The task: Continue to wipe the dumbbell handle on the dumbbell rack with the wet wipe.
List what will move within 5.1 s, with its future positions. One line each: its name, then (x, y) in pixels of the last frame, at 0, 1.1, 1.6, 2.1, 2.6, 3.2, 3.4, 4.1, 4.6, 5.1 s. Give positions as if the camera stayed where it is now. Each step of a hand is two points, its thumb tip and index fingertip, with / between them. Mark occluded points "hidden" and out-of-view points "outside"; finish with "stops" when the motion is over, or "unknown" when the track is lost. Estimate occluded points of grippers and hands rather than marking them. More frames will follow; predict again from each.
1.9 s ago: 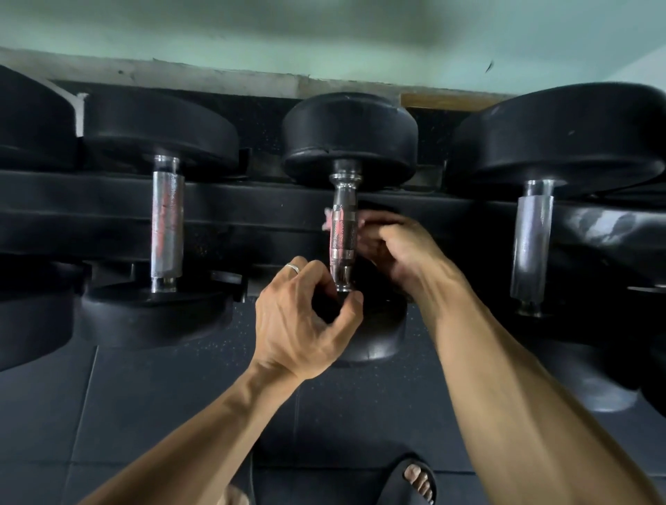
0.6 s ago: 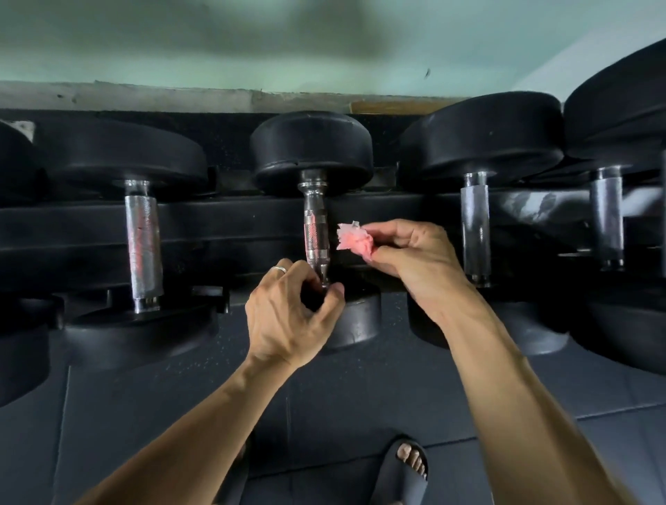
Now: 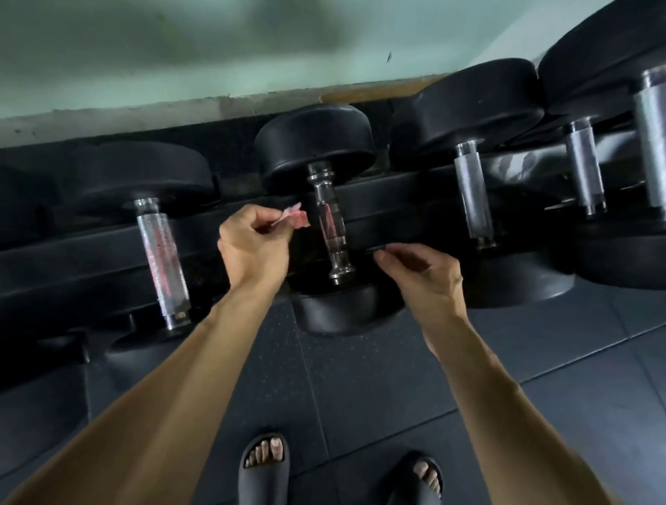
pink-stained wet wipe: (295, 217) (317, 230) (317, 229) (318, 228) (318, 228) (319, 229) (319, 229) (315, 230) (310, 206) (318, 207)
left hand: (305, 209)/(290, 213) (315, 239)/(318, 225) (316, 238)/(320, 225) (319, 240)/(321, 228) (318, 270)/(323, 259) (317, 242)/(316, 228) (322, 256)/(323, 245) (321, 241)/(315, 228) (319, 218)/(312, 204) (329, 213)/(316, 204)
right hand: (380, 252)/(385, 246) (371, 259)/(375, 260) stops

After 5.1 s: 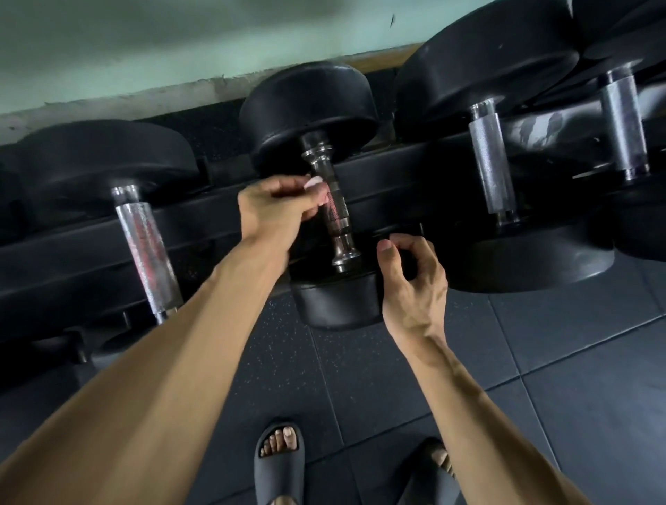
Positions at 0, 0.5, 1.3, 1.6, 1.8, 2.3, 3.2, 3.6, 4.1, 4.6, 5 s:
pink-stained wet wipe: (315, 186) (318, 214) (319, 187) (328, 163) (331, 181) (332, 169) (359, 225) (346, 199) (281, 274) (197, 307) (185, 265)
left hand: (328, 193)/(313, 183) (332, 227)/(328, 213) (327, 192)/(320, 187) (332, 169)/(333, 154) (333, 186)/(335, 168) (326, 173)/(335, 160) (354, 224)/(358, 225) (344, 207)/(350, 204) (285, 259)/(284, 252) (146, 323)/(149, 326) (166, 310)/(151, 325)
right hand: (386, 242)/(380, 248) (388, 242)/(381, 248) (389, 242)/(384, 250) (389, 242)/(387, 250) (390, 243)/(383, 252) (389, 243)/(382, 251) (388, 245)/(379, 243) (386, 244)/(378, 239) (326, 296)/(333, 247) (206, 323)/(194, 297) (187, 261)/(183, 259)

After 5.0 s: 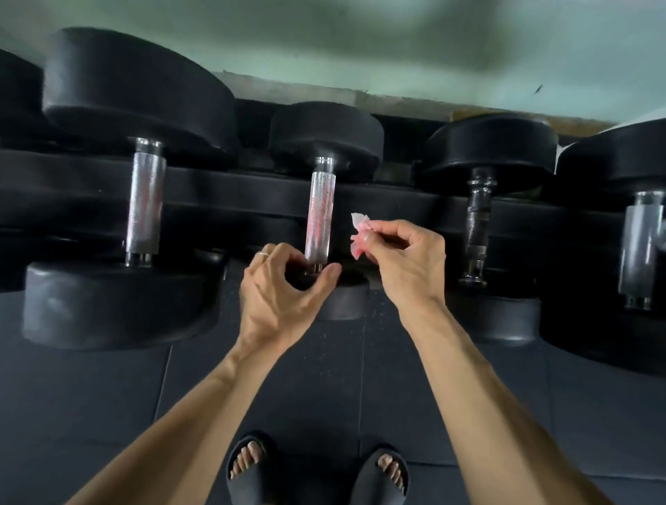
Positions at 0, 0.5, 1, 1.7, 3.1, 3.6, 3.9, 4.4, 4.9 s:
pink-stained wet wipe: (360, 234) (329, 181) (328, 221) (323, 236) (332, 189) (332, 196) (331, 187) (326, 249) (330, 199)
left hand: (337, 263)/(310, 270) (313, 260)/(294, 270) (315, 259)/(295, 270) (316, 262)/(296, 271) (318, 262)/(299, 277) stops
right hand: (362, 232)/(362, 229) (328, 177)/(328, 171) (327, 224)/(325, 214) (322, 241)/(321, 234) (331, 184)/(328, 173) (330, 214)/(324, 194) (329, 205)/(324, 183) (331, 264)/(317, 263) (331, 216)/(324, 193)

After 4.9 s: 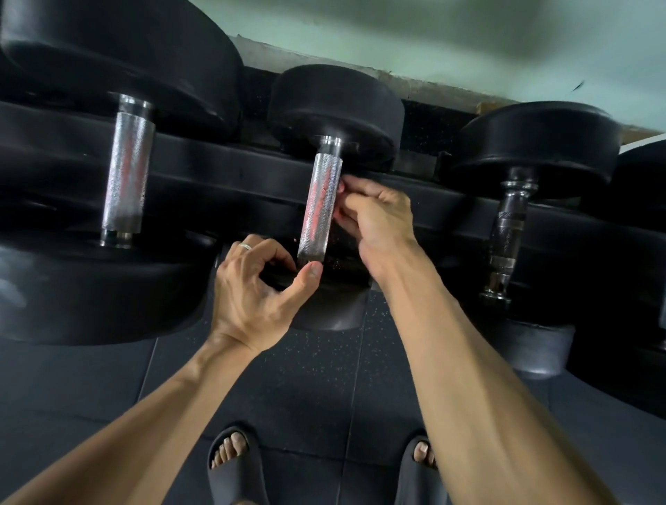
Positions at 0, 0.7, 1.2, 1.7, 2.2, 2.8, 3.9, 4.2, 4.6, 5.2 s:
pink-stained wet wipe: (340, 188) (342, 176) (301, 205) (310, 210) (338, 253) (340, 245) (316, 198) (320, 186) (317, 198) (313, 215)
left hand: (315, 261)/(292, 276) (314, 260)/(292, 275) (317, 262)/(295, 279) (318, 263)/(294, 280) (319, 262)/(295, 278) (345, 260)/(333, 215) (308, 215)/(318, 200) (309, 207)/(321, 191) (305, 224)/(324, 213) (306, 223)/(317, 209)
right hand: (340, 208)/(335, 181) (372, 177)/(325, 175) (366, 173)/(309, 194) (361, 195)/(326, 217) (364, 188)/(333, 246) (419, 199)/(331, 233) (315, 259)/(349, 253) (317, 259)/(347, 256) (318, 260)/(346, 260) (320, 262)/(345, 264)

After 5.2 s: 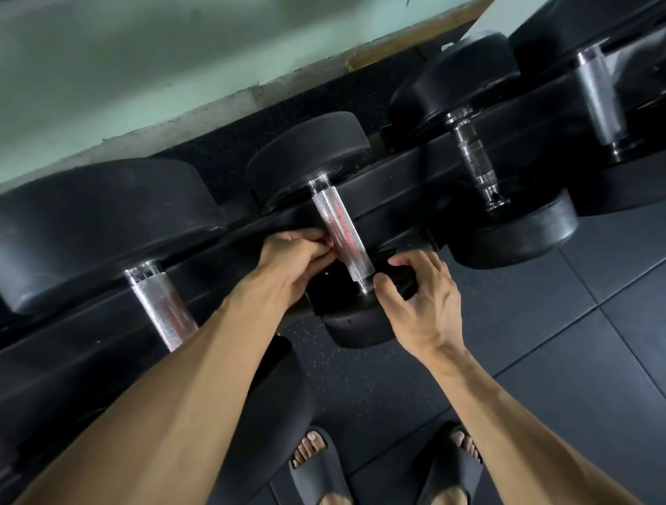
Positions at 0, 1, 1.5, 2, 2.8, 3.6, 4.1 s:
pink-stained wet wipe: (330, 245) (347, 271) (344, 259) (323, 213) (338, 217) (370, 272) (366, 259)
left hand: (329, 254)/(330, 238) (347, 279)/(346, 269) (345, 260)/(341, 250) (329, 218)/(316, 209) (341, 222)/(332, 214) (375, 275)/(367, 271) (360, 254)/(356, 248)
right hand: (381, 274)/(387, 261) (382, 272)/(386, 264) (382, 271)/(385, 260) (381, 272)/(384, 260) (382, 273)/(386, 262) (385, 280)/(394, 249) (391, 286)/(395, 250)

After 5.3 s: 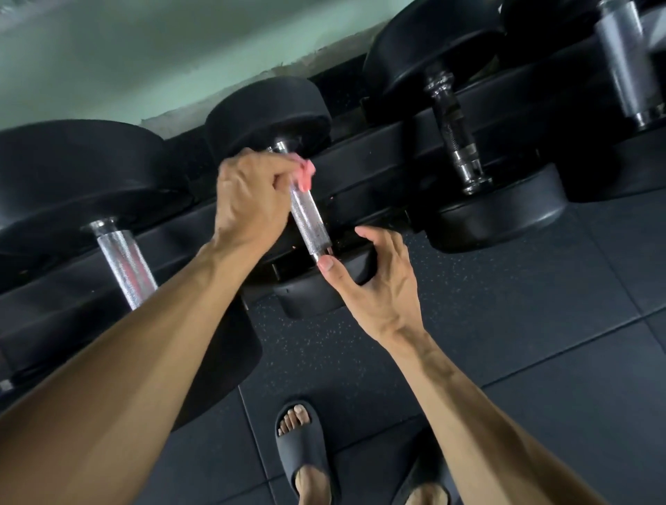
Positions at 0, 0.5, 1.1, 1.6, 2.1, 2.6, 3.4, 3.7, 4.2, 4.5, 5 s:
pink-stained wet wipe: (303, 172) (311, 190) (332, 254) (324, 224) (254, 289) (113, 367) (135, 226) (116, 225) (119, 227) (142, 280) (130, 235)
left hand: (287, 171)/(307, 186) (296, 184)/(314, 195) (321, 240)/(334, 249) (312, 216)/(326, 216) (263, 285)/(266, 289) (88, 360)/(91, 348) (102, 344)/(133, 341) (102, 348)/(133, 344) (101, 348)/(131, 345) (101, 352)/(130, 348) (102, 354)/(129, 362)
right hand: (323, 259)/(353, 226) (324, 259)/(353, 225) (315, 274)/(376, 225) (322, 279)/(379, 226) (276, 318)/(291, 249) (114, 367)/(96, 358) (138, 232)/(136, 226) (110, 228)/(110, 226) (108, 227)/(111, 227) (142, 274)/(131, 278) (130, 232)/(120, 230)

